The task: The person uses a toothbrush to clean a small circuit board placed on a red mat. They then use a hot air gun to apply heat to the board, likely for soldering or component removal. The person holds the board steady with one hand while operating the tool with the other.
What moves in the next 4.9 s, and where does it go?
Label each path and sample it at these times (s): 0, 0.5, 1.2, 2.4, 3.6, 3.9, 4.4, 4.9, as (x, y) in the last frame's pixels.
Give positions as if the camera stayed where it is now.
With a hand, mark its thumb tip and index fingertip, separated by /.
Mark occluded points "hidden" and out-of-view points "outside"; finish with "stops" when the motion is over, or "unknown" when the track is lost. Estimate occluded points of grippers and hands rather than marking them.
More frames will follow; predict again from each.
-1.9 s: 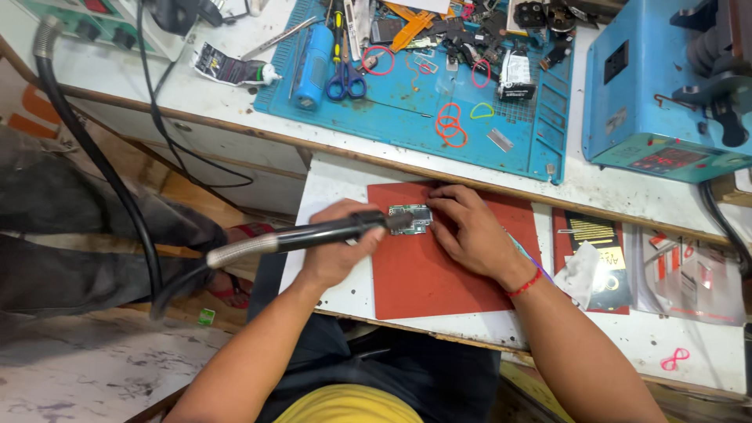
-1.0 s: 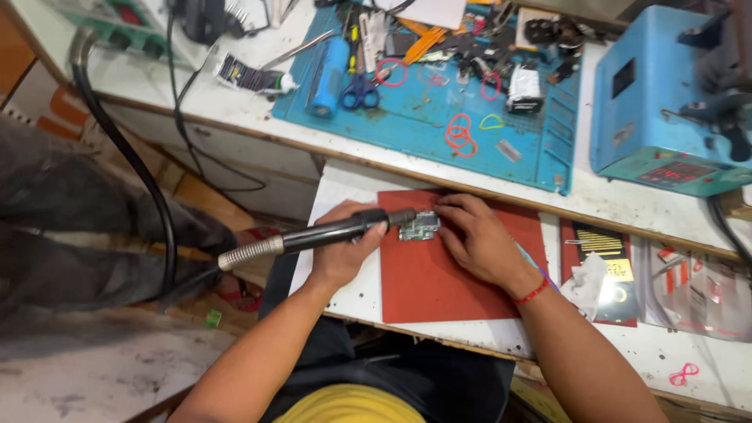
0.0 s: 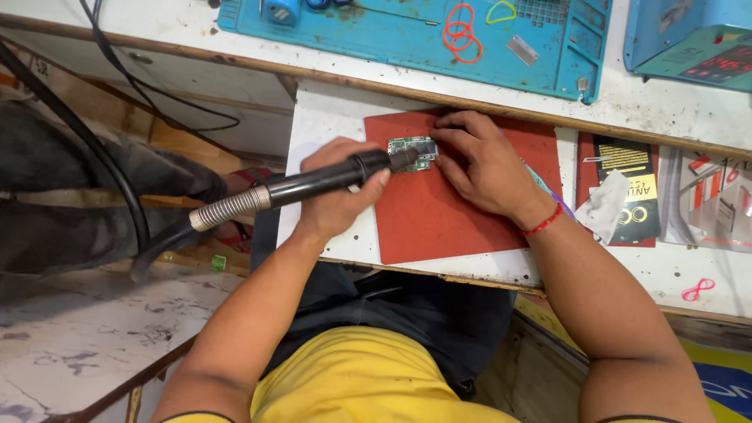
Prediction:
black hot air gun: (310, 184) (304, 181) (303, 175) (306, 180) (300, 169) (307, 185) stops

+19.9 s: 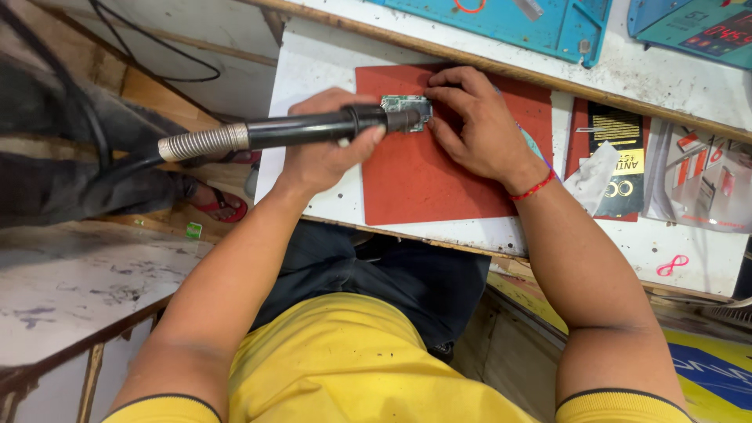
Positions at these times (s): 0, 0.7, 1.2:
black hot air gun: (294, 129) (288, 130) (278, 120)
left hand: (379, 126)/(371, 104) (379, 124)/(369, 97) (371, 113)/(359, 82)

